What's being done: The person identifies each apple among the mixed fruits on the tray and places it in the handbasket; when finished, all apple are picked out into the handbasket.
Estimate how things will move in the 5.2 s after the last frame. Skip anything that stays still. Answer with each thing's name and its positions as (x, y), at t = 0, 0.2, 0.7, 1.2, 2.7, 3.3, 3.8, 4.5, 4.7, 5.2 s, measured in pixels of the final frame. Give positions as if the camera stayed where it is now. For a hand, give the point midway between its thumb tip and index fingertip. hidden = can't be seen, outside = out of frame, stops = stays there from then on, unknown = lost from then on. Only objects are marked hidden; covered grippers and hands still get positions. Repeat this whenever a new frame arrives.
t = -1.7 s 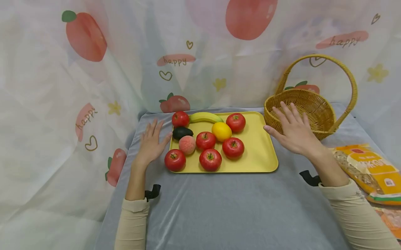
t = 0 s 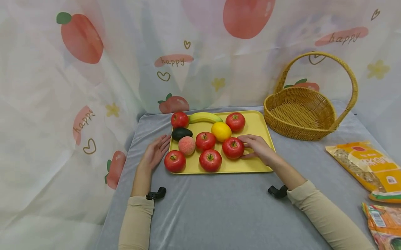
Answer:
red apple: (233, 148) (233, 148) (233, 148) (233, 148) (252, 126) (259, 113) (266, 104) (277, 100) (278, 98) (280, 102)
right hand: (246, 137) (245, 139) (244, 140) (244, 140) (262, 118) (272, 104) (278, 97) (287, 91) (288, 91) (291, 95)

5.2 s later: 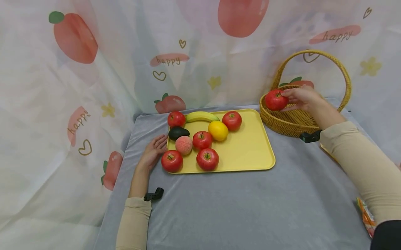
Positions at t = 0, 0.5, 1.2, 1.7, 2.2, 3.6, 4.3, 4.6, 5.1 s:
red apple: (276, 101) (274, 102) (273, 108) stops
right hand: (286, 93) (288, 94) (282, 101) (283, 104) unknown

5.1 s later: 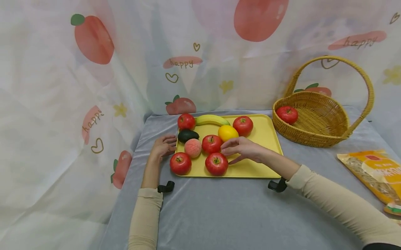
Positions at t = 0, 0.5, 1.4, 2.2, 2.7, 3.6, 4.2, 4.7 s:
red apple: (216, 164) (216, 164) (217, 164) (217, 161) (222, 154) (234, 140) (244, 134) (252, 128)
right hand: (230, 150) (227, 155) (226, 156) (227, 153) (232, 147) (245, 134) (256, 128) (263, 122)

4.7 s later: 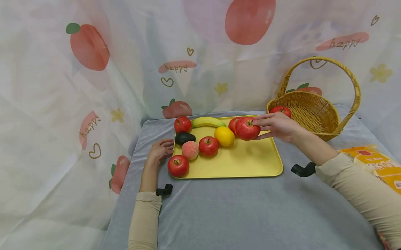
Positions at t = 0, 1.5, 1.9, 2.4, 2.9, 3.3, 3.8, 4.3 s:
red apple: (247, 128) (270, 111) (278, 107) (284, 102) (288, 99) (291, 98) (294, 99) (297, 102)
right hand: (258, 122) (283, 104) (289, 99) (295, 95) (301, 93) (303, 92) (306, 93) (314, 95)

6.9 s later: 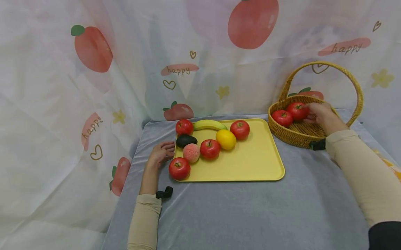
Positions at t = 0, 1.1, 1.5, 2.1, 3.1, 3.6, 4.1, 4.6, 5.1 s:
red apple: (240, 130) (240, 130) (240, 130) (240, 130) (239, 130) (240, 131) (243, 127) (246, 122) (256, 118)

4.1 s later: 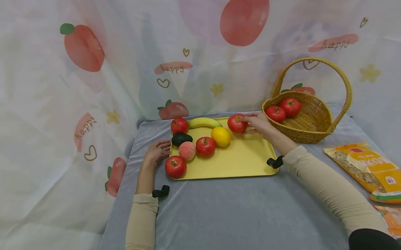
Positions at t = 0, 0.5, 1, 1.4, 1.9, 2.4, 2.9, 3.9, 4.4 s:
red apple: (237, 124) (241, 119) (250, 115) (259, 112) (270, 110) (280, 110) (288, 111) (291, 119) (293, 121)
right hand: (248, 118) (252, 112) (261, 108) (270, 105) (280, 103) (291, 102) (299, 103) (303, 109) (303, 113)

